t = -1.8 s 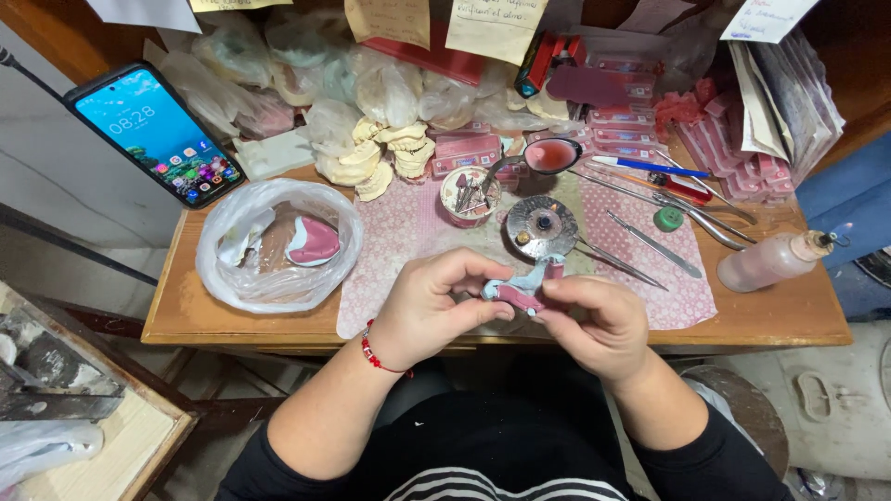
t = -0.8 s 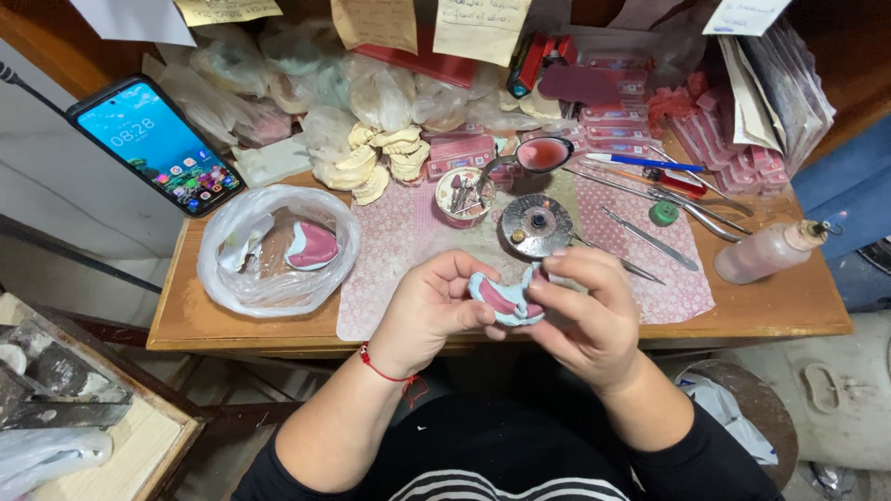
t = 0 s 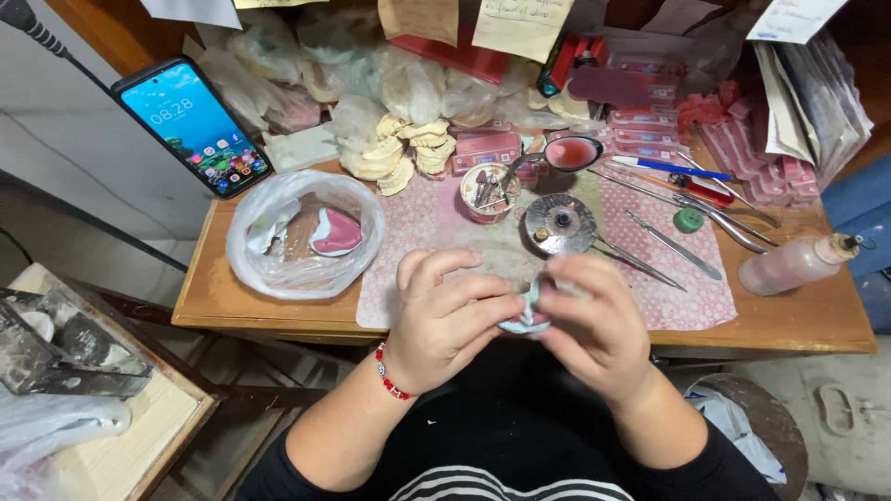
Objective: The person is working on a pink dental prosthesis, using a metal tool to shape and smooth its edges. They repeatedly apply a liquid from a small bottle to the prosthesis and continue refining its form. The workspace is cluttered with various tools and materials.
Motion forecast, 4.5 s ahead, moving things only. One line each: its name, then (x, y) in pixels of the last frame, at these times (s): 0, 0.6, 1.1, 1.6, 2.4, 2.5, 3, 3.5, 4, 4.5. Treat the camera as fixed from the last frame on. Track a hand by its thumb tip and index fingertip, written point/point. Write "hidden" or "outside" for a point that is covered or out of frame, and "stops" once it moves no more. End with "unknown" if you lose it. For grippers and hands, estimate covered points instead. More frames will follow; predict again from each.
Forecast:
pink wax dental prosthesis on blue cast: (528, 312) (482, 281) (475, 283) (473, 282) stops
thin metal carving tool: hidden hidden hidden (704, 167) (644, 249) (648, 253) (649, 253) (647, 256) stops
left hand: (510, 325)/(519, 305) (473, 297)/(477, 282) (465, 316)/(475, 277) (465, 317)/(468, 269) (461, 308)/(481, 244) (465, 315)/(483, 246) (462, 309)/(481, 242) stops
right hand: (538, 330)/(538, 297) (628, 275)/(660, 293) (736, 219)/(734, 206) (732, 196)/(701, 174) (644, 234)/(614, 227) (648, 236)/(616, 229) (639, 235)/(617, 231) (635, 239)/(616, 231) stops

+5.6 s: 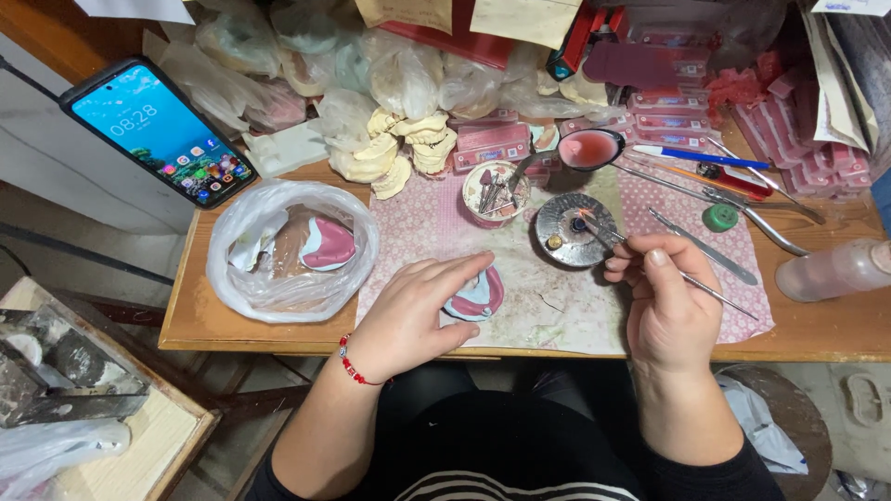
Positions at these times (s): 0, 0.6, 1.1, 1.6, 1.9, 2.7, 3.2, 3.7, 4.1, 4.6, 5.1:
thin metal carving tool: (670, 269) (664, 284) (566, 322) (570, 330) (574, 336) (664, 282) (660, 283) (636, 323) (560, 361) (555, 362) (601, 349)
left hand: (473, 332)/(491, 254) (474, 330)/(472, 291) (468, 323)/(468, 306) (468, 321)/(467, 308) (471, 322)/(468, 307) (486, 325)/(477, 302) (473, 347)/(469, 253) (477, 337)/(464, 251) stops
right hand: (653, 253)/(635, 243) (634, 268)/(621, 250) (540, 314)/(525, 307) (553, 320)/(539, 324) (552, 325)/(537, 328) (647, 266)/(628, 250) (647, 266)/(629, 245) (599, 301)/(585, 278) (539, 346)/(518, 340) (532, 352)/(512, 344) (575, 338)/(548, 326)

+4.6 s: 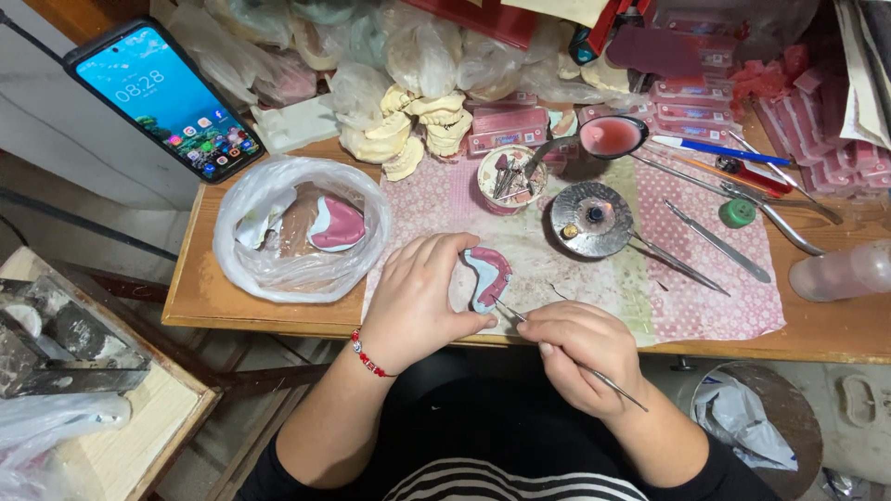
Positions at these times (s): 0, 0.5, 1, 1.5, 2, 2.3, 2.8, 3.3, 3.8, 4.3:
pink wax dental prosthesis on blue cast: (487, 277) (486, 279) (489, 281) (480, 280) (471, 280) (477, 278) (510, 220) (518, 224) stops
thin metal carving tool: (568, 352) (614, 341) (804, 261) (784, 207) stops
metal wax spatula: (682, 266) (682, 266) (682, 266) (682, 266) (673, 265) (677, 266) (685, 243) (673, 239) stops
left hand: (490, 325)/(473, 246) (481, 320)/(473, 242) (487, 324)/(476, 247) (482, 324)/(473, 245) (463, 320)/(472, 243) (467, 317)/(484, 236) (517, 268)/(501, 170) (509, 263)/(507, 182) stops
right hand: (545, 342)/(524, 333) (588, 329)/(561, 316) (767, 253)/(750, 240) (777, 200)/(768, 195) (685, 279)/(703, 278) (697, 284)/(676, 281) (670, 234)/(661, 217) (685, 239)/(657, 225) stops

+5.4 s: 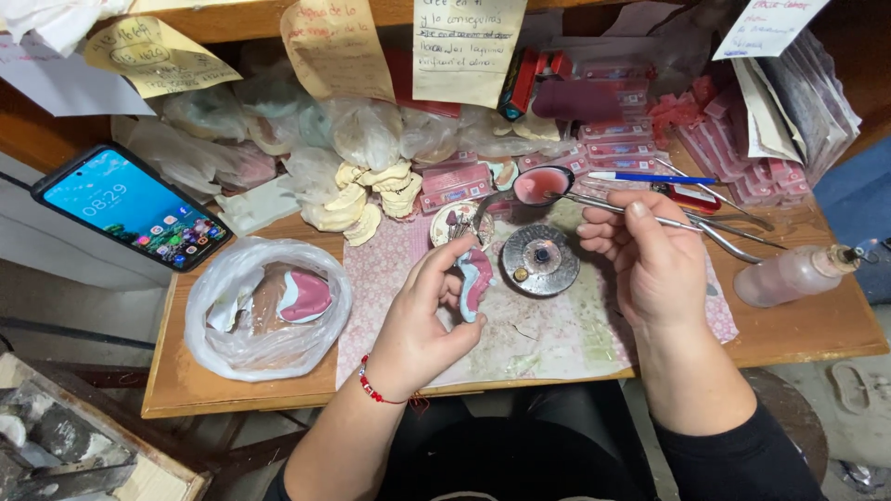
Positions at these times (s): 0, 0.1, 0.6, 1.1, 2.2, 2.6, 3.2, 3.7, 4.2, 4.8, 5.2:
metal wax spatula: (633, 213) (635, 212) (622, 253) (618, 259) (585, 284) (586, 286) (586, 283) (635, 213) (635, 215) (617, 253) (617, 253)
right hand: (636, 205)/(616, 197) (642, 207)/(624, 198) (639, 250)/(618, 244) (632, 255)/(612, 249) (581, 284)/(566, 276) (579, 293)/(567, 283) (579, 289)/(564, 278) (632, 205)/(617, 198) (643, 208)/(621, 203) (630, 249)/(608, 243) (632, 248)/(610, 243)

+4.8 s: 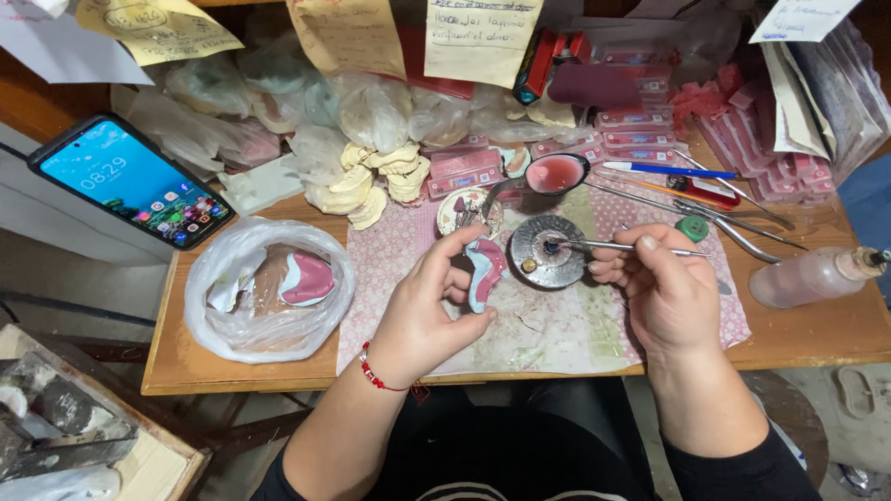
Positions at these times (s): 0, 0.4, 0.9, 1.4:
metal wax spatula: (629, 248) (628, 247) (574, 304) (574, 312)
right hand: (645, 243)/(622, 236) (646, 242)/(623, 237) (569, 314)/(559, 300) (572, 323)/(556, 308)

